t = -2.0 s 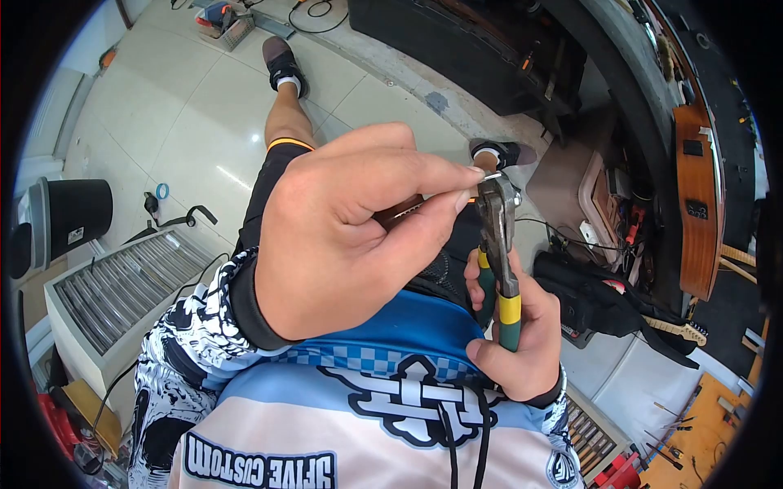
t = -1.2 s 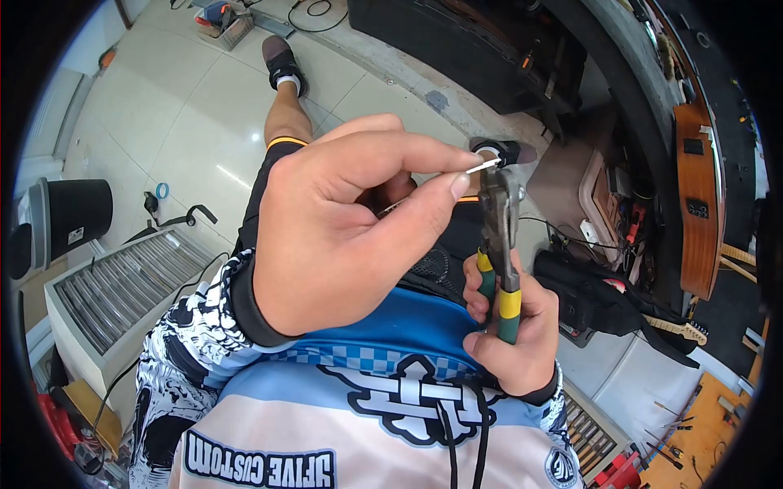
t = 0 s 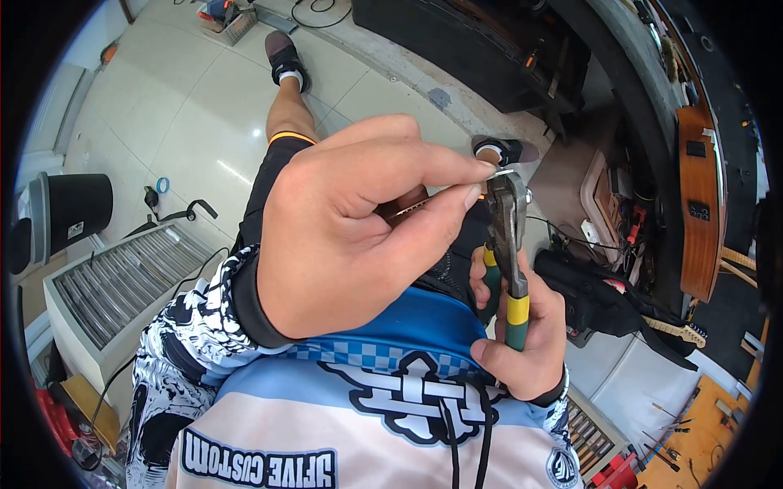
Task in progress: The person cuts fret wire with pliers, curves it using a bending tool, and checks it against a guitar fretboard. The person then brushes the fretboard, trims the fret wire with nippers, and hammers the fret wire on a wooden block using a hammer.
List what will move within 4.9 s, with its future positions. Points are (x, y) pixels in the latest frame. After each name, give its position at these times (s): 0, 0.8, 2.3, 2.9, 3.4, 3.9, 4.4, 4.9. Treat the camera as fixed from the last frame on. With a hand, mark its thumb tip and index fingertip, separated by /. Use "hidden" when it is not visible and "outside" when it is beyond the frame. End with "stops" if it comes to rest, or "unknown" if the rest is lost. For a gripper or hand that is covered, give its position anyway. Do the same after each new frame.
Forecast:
green and yellow handled pliers: (509, 254) (496, 247) (509, 257) (496, 245) (502, 252) stops
left hand: (443, 198)/(475, 175) (435, 194)/(458, 172) (445, 201)/(475, 176) (440, 191)/(460, 169) (435, 194)/(454, 168) (435, 196)/(458, 170) (438, 200)/(467, 174) (437, 198)/(464, 174)
right hand: (483, 349)/(483, 240) (470, 334)/(474, 241) (479, 350)/(479, 245) (469, 328)/(472, 241) (471, 345)/(471, 243) (473, 347)/(474, 239) (475, 348)/(474, 246) (467, 336)/(474, 253)

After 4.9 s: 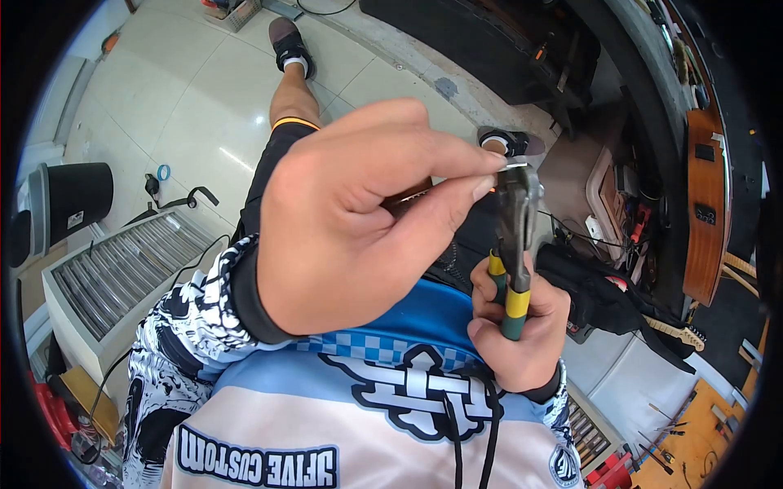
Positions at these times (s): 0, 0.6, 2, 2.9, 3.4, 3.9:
right hand: (475, 331)/(484, 246) (479, 346)/(484, 236) stops

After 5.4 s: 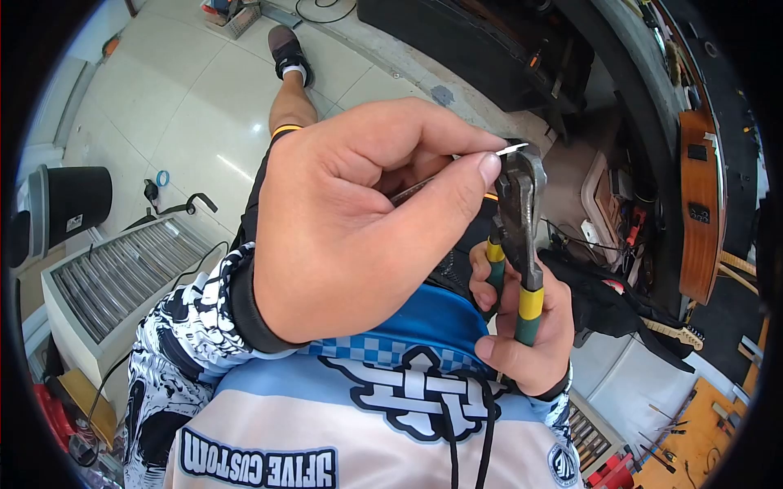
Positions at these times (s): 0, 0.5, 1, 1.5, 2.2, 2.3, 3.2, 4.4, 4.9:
short silver fret wire: (455, 167) (458, 173) (454, 174) (452, 172) (463, 171) (462, 169) (499, 175) (507, 215) (521, 184)
green and yellow handled pliers: (521, 244) (520, 247) (514, 248) (513, 245) (514, 240) (518, 242) (520, 264) (527, 274) (538, 267)
left hand: (483, 173)/(485, 146) (472, 181)/(485, 154) (464, 183)/(480, 161) (459, 179)/(474, 157) (471, 183)/(481, 164) (477, 180)/(480, 160) (503, 186)/(509, 164) (515, 231)/(524, 199) (533, 203)/(538, 171)
right hand: (486, 347)/(488, 232) (484, 344)/(489, 239) (482, 344)/(483, 238) (478, 343)/(484, 239) (484, 326)/(486, 234) (491, 329)/(493, 225) (486, 353)/(493, 244) (477, 372)/(497, 259) (487, 362)/(502, 250)

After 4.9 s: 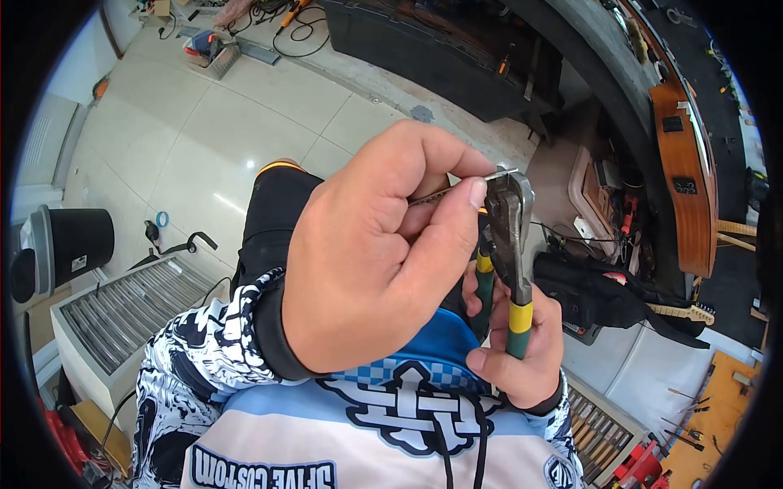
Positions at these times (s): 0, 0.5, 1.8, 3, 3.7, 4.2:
short silver fret wire: (460, 186) (434, 184) (428, 185) (422, 170) (430, 156) (430, 176)
green and yellow handled pliers: (510, 263) (495, 265) (487, 257) (484, 249) (528, 237) (527, 233)
left hand: (472, 200)/(477, 171) (436, 210)/(448, 178) (426, 198)/(437, 171) (421, 179)/(429, 165) (423, 155)/(451, 140) (422, 178)/(444, 159)
right hand: (473, 359)/(475, 253) (459, 361)/(463, 255) (456, 350)/(462, 247) (454, 329)/(471, 235) (475, 306)/(495, 225) (479, 308)/(506, 220)

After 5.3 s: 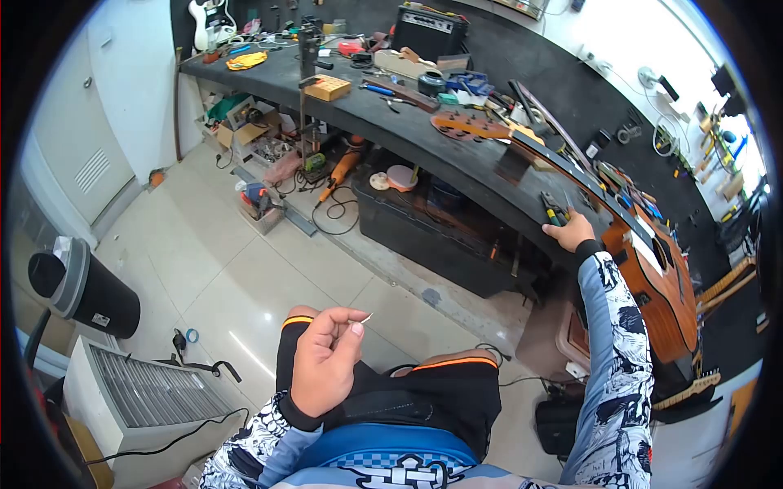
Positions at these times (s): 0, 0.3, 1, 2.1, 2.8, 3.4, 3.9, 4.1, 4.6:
short silver fret wire: (351, 324) (342, 311) (417, 361) (438, 372) (444, 381) (418, 362) (384, 365) (373, 354) (351, 326)
green and yellow handled pliers: (554, 211) (550, 234) (509, 370) (492, 392) (503, 395) (530, 320) (559, 216) (557, 212) (572, 214)
left hand: (358, 326)/(364, 316) (347, 313)/(351, 302) (418, 368)/(424, 359) (442, 374)/(448, 370) (449, 386)/(456, 379) (427, 374)/(437, 366) (394, 366)/(395, 362) (385, 355)/(389, 348) (362, 324)/(363, 321)
right hand: (547, 228)/(571, 207) (551, 260)/(559, 215) (503, 390)/(505, 341) (462, 396)/(493, 347) (454, 395)/(507, 354) (521, 342)/(553, 302) (558, 234)/(578, 207) (552, 223)/(572, 204) (443, 156)/(447, 132)

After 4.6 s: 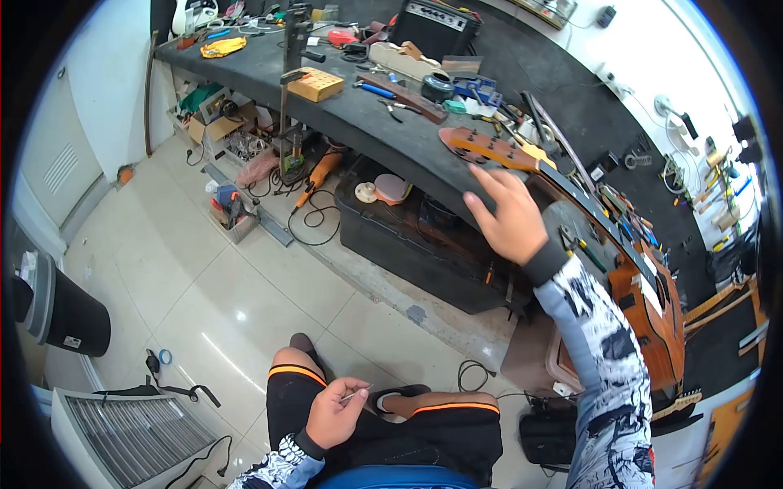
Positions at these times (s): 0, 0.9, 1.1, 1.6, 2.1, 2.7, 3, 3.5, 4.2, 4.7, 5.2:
short silver fret wire: (352, 395) (280, 367) (281, 369) (394, 432) (441, 474) (438, 484) (436, 488) outside (443, 488) (445, 484) (445, 481)
small dark metal nippers: (393, 110) (386, 97) (373, 109) (436, 443) (469, 477) (462, 479) (462, 480) (464, 484) (469, 485) (471, 479) (469, 477)
left hand: (365, 393)/(366, 388) (287, 366)/(292, 362) (288, 365)/(290, 360) (396, 432)/(406, 421) (445, 475)/(454, 464) (437, 486)/(450, 479) outside/(449, 486) outside outside outside/(456, 485) (444, 488)/(454, 483)
right hand: (473, 200)/(478, 168) (387, 106)/(397, 100) (377, 115)/(378, 111) (451, 434)/(422, 447) (484, 478)/(454, 487) (473, 482)/outside (471, 485)/outside outside/(452, 488) outside/(456, 487) (476, 486)/(460, 483) (470, 485)/(457, 480)

